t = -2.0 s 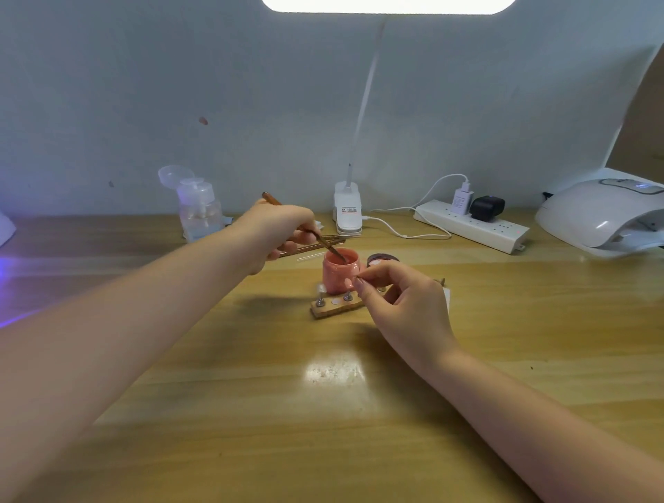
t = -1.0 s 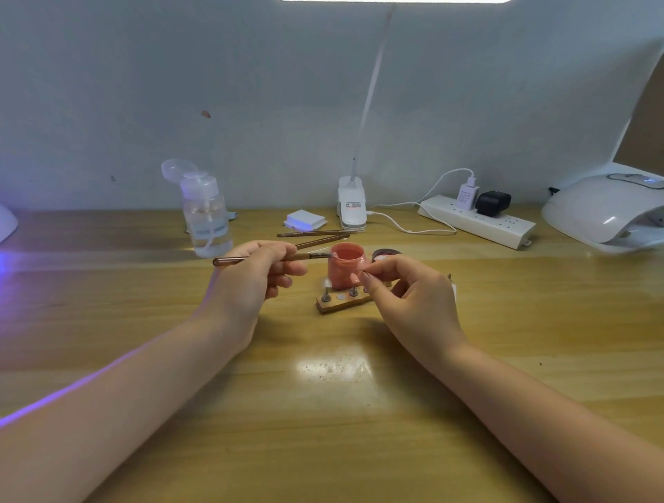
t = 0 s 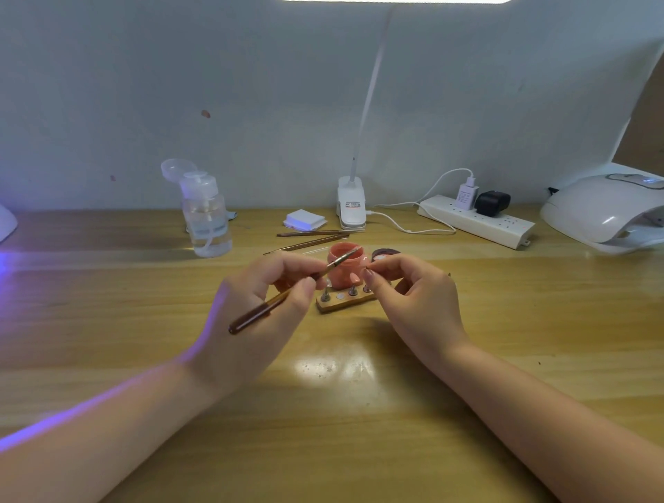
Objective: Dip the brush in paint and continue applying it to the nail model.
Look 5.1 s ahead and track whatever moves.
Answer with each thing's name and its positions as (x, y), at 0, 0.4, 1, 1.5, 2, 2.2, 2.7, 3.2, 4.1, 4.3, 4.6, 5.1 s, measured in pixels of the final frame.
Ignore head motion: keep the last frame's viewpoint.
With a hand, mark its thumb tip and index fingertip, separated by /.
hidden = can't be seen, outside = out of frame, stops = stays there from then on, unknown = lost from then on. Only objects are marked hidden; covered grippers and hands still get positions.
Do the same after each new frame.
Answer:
brown-handled nail brush: (296, 289) (300, 295) (305, 298) (298, 305) (288, 292) (295, 298) (291, 295) (299, 306) (292, 300) (281, 290) (256, 272) (267, 278)
pink nail tip on metal peg: (364, 269) (366, 269) (365, 270) (366, 270) (366, 269) (367, 268) (368, 268) (368, 269) (367, 270) (373, 261) (352, 264) (334, 288)
left hand: (312, 282)/(329, 268) (320, 286)/(333, 271) (326, 287)/(337, 271) (318, 290)/(333, 282) (307, 280)/(320, 275) (313, 285)/(326, 282) (305, 279)/(323, 275) (317, 290)/(336, 284) (312, 284)/(325, 283) (292, 276)/(313, 274) (257, 259)/(278, 257) (271, 264)/(291, 262)
right hand: (365, 272)/(365, 270) (365, 274)/(364, 271) (364, 273)/(364, 271) (363, 273)/(364, 272) (363, 273)/(361, 268) (364, 273)/(361, 269) (365, 272)/(365, 270) (366, 273)/(366, 268) (365, 274)/(363, 271) (372, 266)/(373, 264) (354, 270)/(351, 271) (336, 287)/(343, 293)

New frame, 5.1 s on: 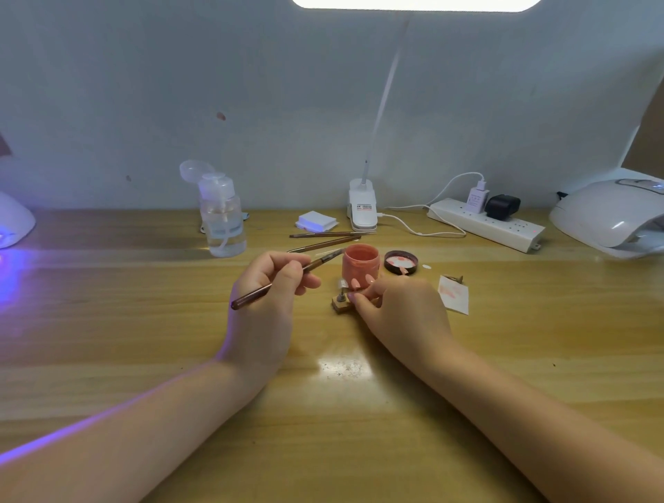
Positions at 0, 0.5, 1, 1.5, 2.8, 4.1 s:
brown-handled nail brush: (287, 278) (286, 276) (307, 263) (316, 268) (311, 218) (329, 297)
nail tip on metal peg: (341, 291) (341, 289) (344, 291) (347, 298) (379, 274) (389, 268)
left hand: (291, 265)/(311, 263) (288, 262)/(308, 262) (313, 252)/(325, 245) (324, 258)/(336, 255) (320, 217)/(331, 222) (347, 285)/(362, 282)
right hand: (352, 288)/(358, 294) (338, 293)/(336, 292) (344, 294)/(341, 294) (346, 293)/(350, 303) (374, 286)/(373, 286) (385, 275)/(384, 267)

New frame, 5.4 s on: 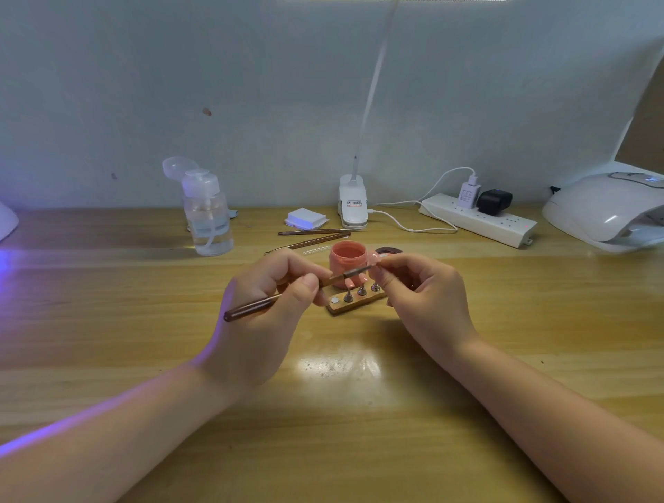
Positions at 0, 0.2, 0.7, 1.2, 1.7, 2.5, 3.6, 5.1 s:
brown-handled nail brush: (298, 291) (304, 279) (307, 295) (300, 284) (304, 280) (303, 280) (300, 291) (314, 297)
left hand: (316, 276)/(331, 279) (317, 269)/(333, 263) (329, 286)/(343, 278) (320, 273)/(330, 266) (319, 271)/(336, 263) (318, 268)/(335, 259) (320, 273)/(333, 274) (341, 287)/(352, 278)

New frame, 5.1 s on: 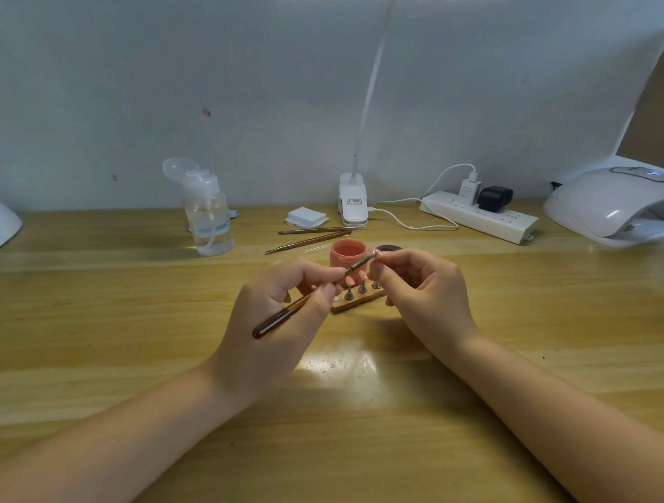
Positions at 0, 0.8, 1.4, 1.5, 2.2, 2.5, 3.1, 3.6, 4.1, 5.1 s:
brown-handled nail brush: (313, 295) (297, 270) (342, 220) (340, 221) (286, 227) (271, 233) (308, 276) (313, 287) (310, 285) (300, 297)
left hand: (340, 285)/(351, 275) (318, 254)/(330, 257) (350, 221)/(357, 230) (347, 224)/(355, 234) (288, 228)/(300, 234) (272, 233)/(287, 237) (329, 269)/(338, 254) (334, 278)/(346, 263) (330, 273)/(343, 258) (319, 280)/(334, 277)

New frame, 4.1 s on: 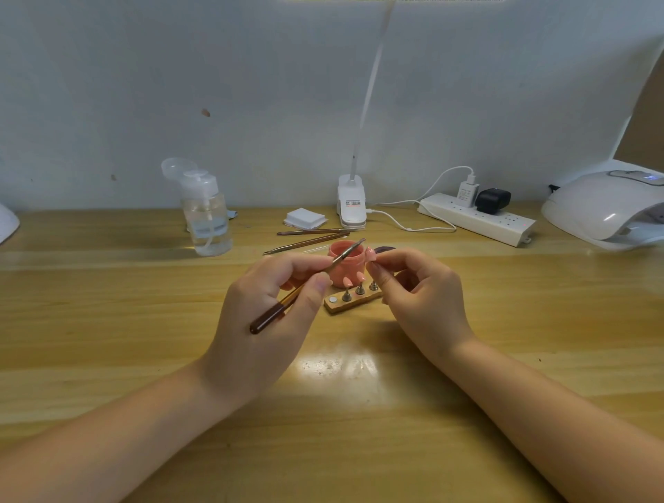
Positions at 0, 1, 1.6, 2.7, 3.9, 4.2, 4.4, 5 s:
brown-handled nail brush: (307, 285) (297, 298) (300, 285) (310, 301) (302, 288) (296, 294) (305, 292) (301, 287)
left hand: (327, 273)/(340, 259) (316, 281)/(331, 278) (318, 268)/(328, 266) (334, 288)/(345, 280) (320, 273)/(330, 271) (314, 278)/(328, 277) (322, 279)/(334, 276) (322, 270)/(332, 264)

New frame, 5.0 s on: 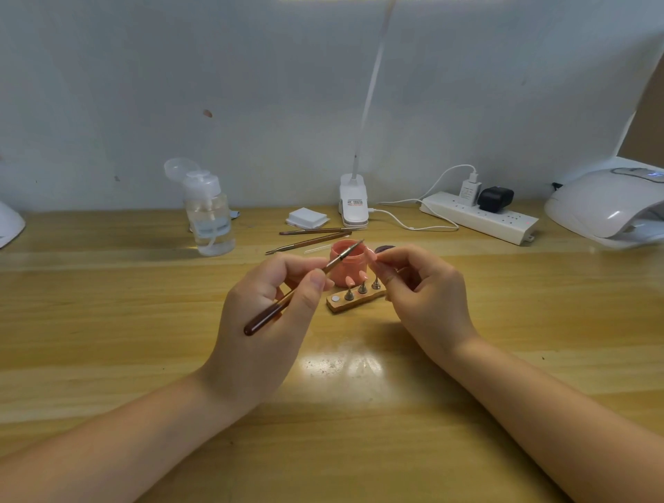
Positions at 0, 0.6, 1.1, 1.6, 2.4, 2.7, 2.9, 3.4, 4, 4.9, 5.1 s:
brown-handled nail brush: (304, 286) (301, 290) (302, 300) (301, 288) (297, 287) (296, 294) (302, 289) (314, 300) (302, 294) (268, 273) (267, 271)
left hand: (324, 270)/(335, 263) (319, 273)/(334, 269) (320, 279)/(337, 279) (324, 271)/(333, 267) (315, 269)/(329, 270) (315, 277)/(328, 278) (316, 275)/(333, 272) (334, 288)/(347, 281) (322, 277)/(337, 272) (273, 259)/(294, 258) (270, 258)/(290, 257)
right hand: (374, 268)/(370, 259) (373, 268)/(371, 260) (375, 270)/(372, 261) (372, 269)/(370, 263) (372, 270)/(369, 263) (371, 270)/(369, 263) (371, 270)/(369, 264) (370, 272)/(368, 265) (370, 271)/(368, 264) (381, 258)/(378, 244) (378, 258)/(375, 247)

